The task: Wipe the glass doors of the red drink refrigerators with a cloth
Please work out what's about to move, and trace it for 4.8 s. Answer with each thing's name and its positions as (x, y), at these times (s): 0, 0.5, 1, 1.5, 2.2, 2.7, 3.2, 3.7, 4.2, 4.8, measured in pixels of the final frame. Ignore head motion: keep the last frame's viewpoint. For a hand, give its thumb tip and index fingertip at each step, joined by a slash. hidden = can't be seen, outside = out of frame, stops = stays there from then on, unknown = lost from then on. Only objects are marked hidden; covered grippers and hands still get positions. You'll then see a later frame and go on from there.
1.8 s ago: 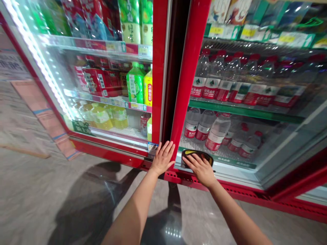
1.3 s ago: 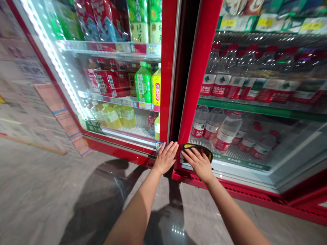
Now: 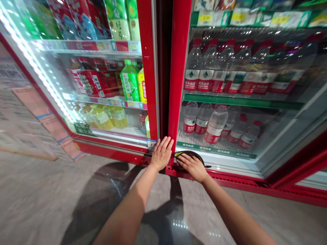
gray and yellow cloth: (190, 159) (212, 152) (229, 151) (259, 152) (263, 163) (266, 162) (276, 184) (271, 171) (268, 169) (253, 162)
left hand: (170, 151)/(173, 140) (185, 153)/(195, 146) (201, 155)/(213, 149) (213, 156)/(226, 150) (215, 156)/(232, 151) (215, 156)/(234, 152) (218, 156)/(237, 151) (217, 157)/(236, 152) (216, 157)/(236, 152) (214, 158)/(233, 152)
right hand: (186, 164)/(177, 159) (208, 161)/(199, 155) (224, 160)/(215, 152) (246, 158)/(245, 144) (258, 165)/(279, 157) (260, 162)/(276, 154) (284, 181)/(296, 174) (273, 169)/(288, 166) (269, 170)/(285, 169) (251, 163)/(258, 156)

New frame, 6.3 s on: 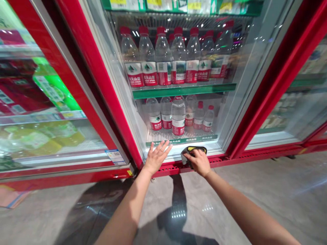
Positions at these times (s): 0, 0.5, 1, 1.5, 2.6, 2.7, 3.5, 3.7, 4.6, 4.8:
gray and yellow cloth: (194, 154) (187, 154) (180, 151) (167, 153) (147, 152) (147, 157) (179, 162) (183, 144) (224, 131) (222, 143)
left hand: (165, 154)/(172, 146) (157, 154)/(163, 146) (141, 157)/(150, 149) (136, 163)/(136, 149) (122, 167)/(126, 154) (122, 168)/(126, 155) (136, 164)/(143, 153) (145, 158)/(152, 148) (185, 149)/(196, 140) (188, 148)/(199, 138)
right hand: (190, 158)/(182, 154) (181, 160)/(174, 155) (175, 157)/(168, 152) (162, 161)/(155, 156) (141, 161)/(130, 155) (142, 166)/(132, 161) (176, 167)/(167, 166) (179, 151)/(171, 146) (221, 135)/(221, 124) (228, 140)/(229, 132)

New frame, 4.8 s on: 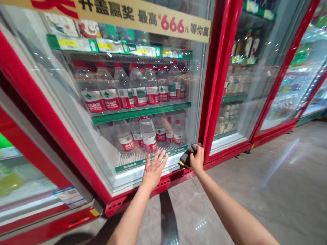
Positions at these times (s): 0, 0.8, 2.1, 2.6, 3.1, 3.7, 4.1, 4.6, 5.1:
gray and yellow cloth: (190, 156) (205, 123) (214, 32) outside outside hidden hidden hidden hidden
red-framed glass fridge door with yellow banner: (130, 82) (130, 82) (130, 82) (130, 82) (130, 82) (130, 82) outside outside hidden
left hand: (160, 168)/(168, 156) (165, 163)/(172, 152) (188, 63)/(197, 44) outside outside unknown
right hand: (194, 153)/(193, 145) (207, 131)/(203, 121) (207, 49)/(201, 29) outside unknown

